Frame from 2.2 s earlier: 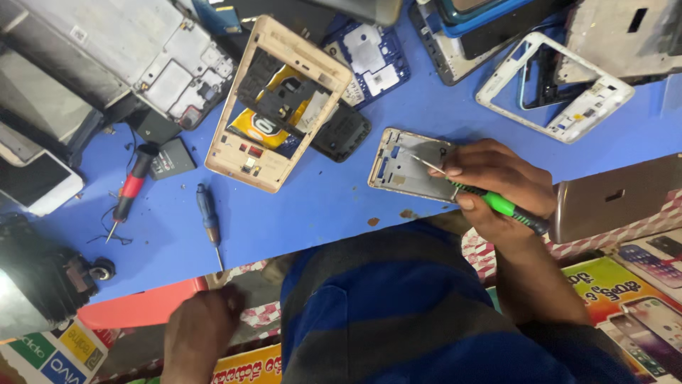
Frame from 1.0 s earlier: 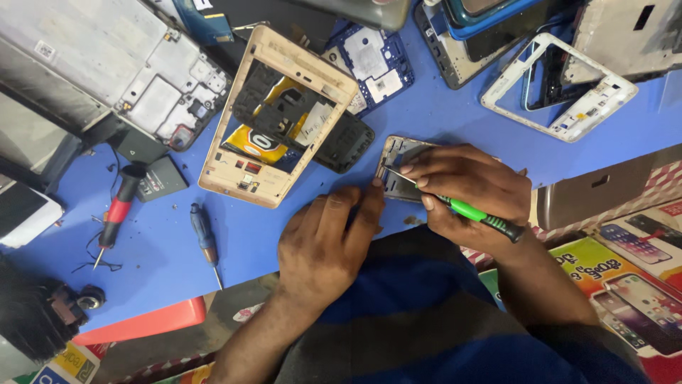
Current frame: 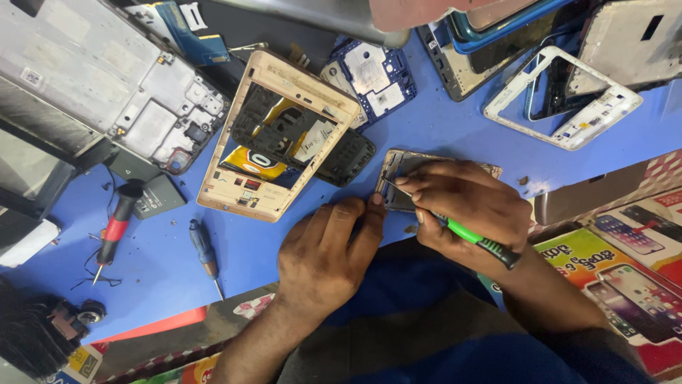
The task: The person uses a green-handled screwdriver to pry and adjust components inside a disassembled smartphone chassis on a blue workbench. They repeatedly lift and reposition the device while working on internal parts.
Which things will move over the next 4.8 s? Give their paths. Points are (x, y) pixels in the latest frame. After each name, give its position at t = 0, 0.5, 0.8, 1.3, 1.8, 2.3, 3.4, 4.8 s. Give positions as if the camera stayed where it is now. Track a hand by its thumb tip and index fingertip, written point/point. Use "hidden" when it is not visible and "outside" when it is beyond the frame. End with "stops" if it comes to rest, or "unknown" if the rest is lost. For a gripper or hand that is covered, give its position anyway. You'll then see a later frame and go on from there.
left hand: (373, 219)/(373, 202) (376, 218)/(372, 208) (379, 220)/(373, 213) (378, 215)/(370, 213) (377, 217)/(371, 211) (377, 222)/(371, 216) stops

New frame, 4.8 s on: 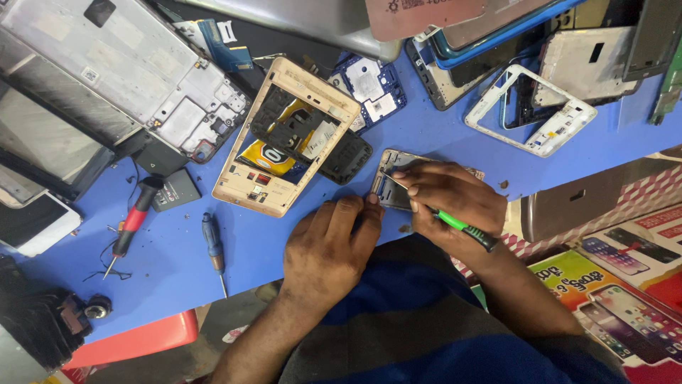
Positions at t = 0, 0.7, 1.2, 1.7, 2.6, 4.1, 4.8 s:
green-handled screwdriver: (440, 213) (437, 212) (450, 206) (483, 211) (452, 220) (438, 228) (442, 218)
right hand: (406, 191)/(411, 189) (408, 188)/(412, 186) (420, 189)/(422, 181) (449, 204)/(459, 189) (423, 201)/(432, 193) (406, 194)/(411, 193) (406, 200)/(411, 193)

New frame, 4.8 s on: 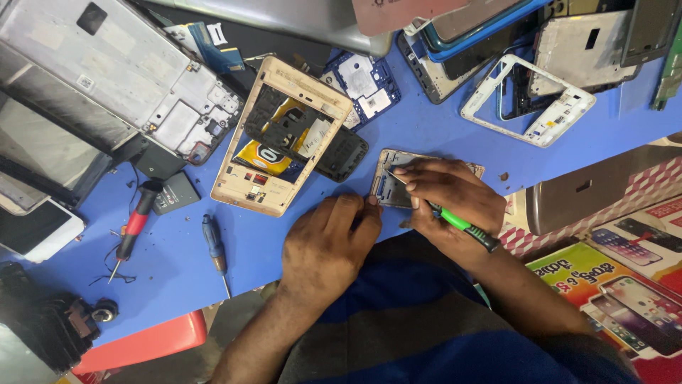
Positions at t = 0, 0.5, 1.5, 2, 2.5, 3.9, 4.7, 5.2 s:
green-handled screwdriver: (442, 212) (442, 207) (440, 212) (441, 213) (440, 215) (463, 204) (448, 216) (485, 200)
left hand: (369, 215)/(369, 212) (370, 214)/(369, 213) (370, 215)/(367, 216) (371, 214)/(368, 216) (371, 214)/(368, 217) (373, 214)/(369, 216) (386, 224)/(368, 218) (381, 216)/(372, 204)
right hand: (405, 195)/(409, 188) (410, 189)/(412, 181) (407, 187)/(413, 183) (406, 192)/(411, 185) (406, 187)/(412, 186) (429, 187)/(430, 176) (421, 205)/(422, 190) (455, 186)/(448, 164)

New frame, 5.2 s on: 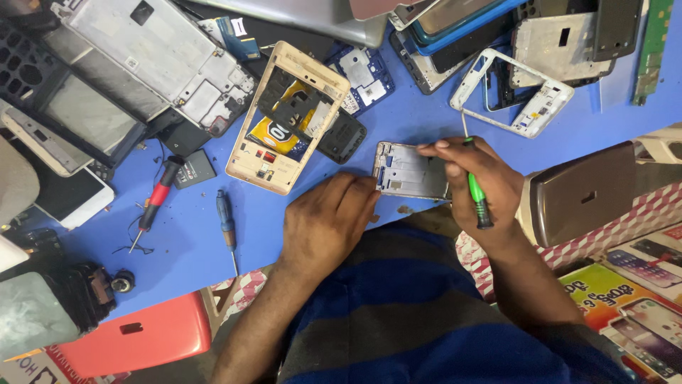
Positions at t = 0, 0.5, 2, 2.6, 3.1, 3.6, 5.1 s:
green-handled screwdriver: (472, 176) (464, 179) (485, 194) (453, 193) (450, 195) (456, 194) (462, 211)
small gold-edged grey phone chassis: (423, 172) (423, 175) (360, 207) (370, 205) (373, 208) (376, 214) (377, 217)
left hand: (379, 196)/(370, 183) (389, 201)/(373, 165) (304, 183)/(368, 142) (343, 188)/(382, 144) (357, 196)/(390, 144) (372, 192)/(389, 152) (381, 192)/(389, 156)
right hand: (445, 163)/(439, 146) (433, 187)/(437, 159) (467, 203)/(457, 171) (415, 181)/(430, 168) (409, 190)/(421, 177) (414, 189)/(425, 179) (419, 209)/(415, 192)

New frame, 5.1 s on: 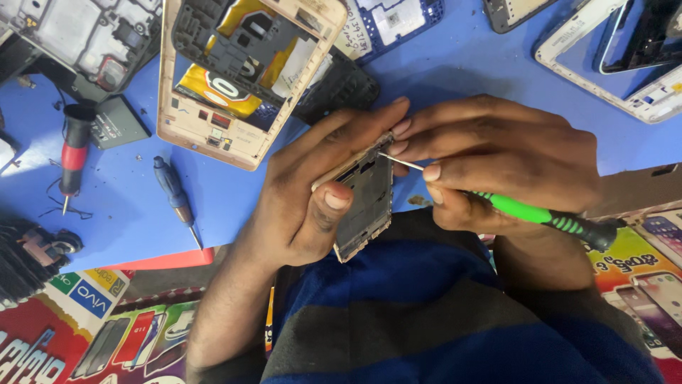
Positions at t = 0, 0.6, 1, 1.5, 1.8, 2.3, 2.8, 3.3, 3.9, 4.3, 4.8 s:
green-handled screwdriver: (492, 198) (442, 243) (461, 221) (471, 207) (468, 208) (478, 204) (481, 205) (496, 203) (498, 188) (516, 189) (510, 192)
small gold-edged grey phone chassis: (360, 197) (365, 191) (367, 194) (367, 196) (364, 196) (370, 187) (376, 191) (372, 201) (370, 203) stops
left hand: (343, 198)/(389, 107) (350, 200)/(380, 95) (357, 190)/(389, 106) (359, 182)/(385, 109) (355, 182)/(383, 109) (354, 173)/(384, 106) (360, 180)/(383, 118) (363, 182)/(389, 128) (362, 183)/(388, 128) (340, 187)/(387, 115) (354, 187)/(387, 127)
right hand: (432, 179)/(427, 161) (392, 191)/(401, 184) (404, 185)/(414, 177) (405, 164)/(416, 167) (404, 175)/(420, 169) (422, 171)/(422, 150) (419, 180)/(426, 162) (419, 193)/(422, 165) (416, 185)/(420, 162) (438, 207)/(457, 164) (434, 217)/(444, 169)

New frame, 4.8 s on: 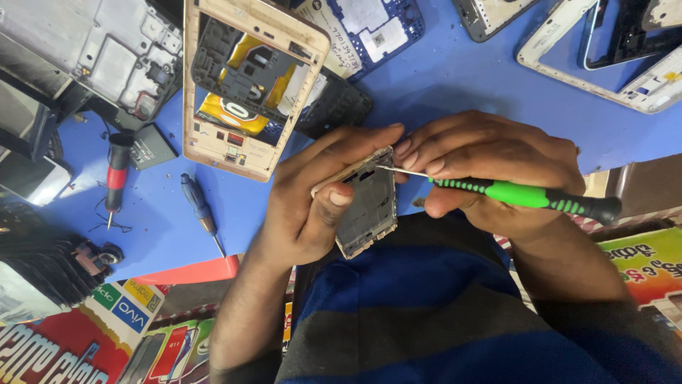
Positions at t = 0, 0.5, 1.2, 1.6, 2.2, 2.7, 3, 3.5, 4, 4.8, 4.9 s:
green-handled screwdriver: (492, 189) (495, 185) (488, 211) (468, 231) (473, 222) (479, 228) (475, 224) (479, 226) (476, 221) (469, 230) (470, 230)
small gold-edged grey phone chassis: (361, 203) (356, 219) (346, 231) (347, 228) (356, 220) (361, 216) (362, 215) (362, 216) (364, 214) stops
left hand: (345, 190)/(382, 136) (355, 188)/(394, 150) (355, 170)/(394, 163) (345, 162)/(390, 154) (337, 162)/(387, 143) (349, 167)/(390, 143) (353, 168)/(393, 142) (353, 169)/(390, 146) (356, 169)/(390, 142) stops
right hand: (423, 215)/(431, 171) (434, 216)/(432, 178) (435, 225)/(435, 205) (403, 226)/(402, 208) (417, 213)/(427, 191) (419, 226)/(427, 201) (410, 219)/(418, 195) (421, 225)/(428, 201) (416, 221)/(420, 194) (404, 202)/(418, 186) (406, 203)/(422, 185)

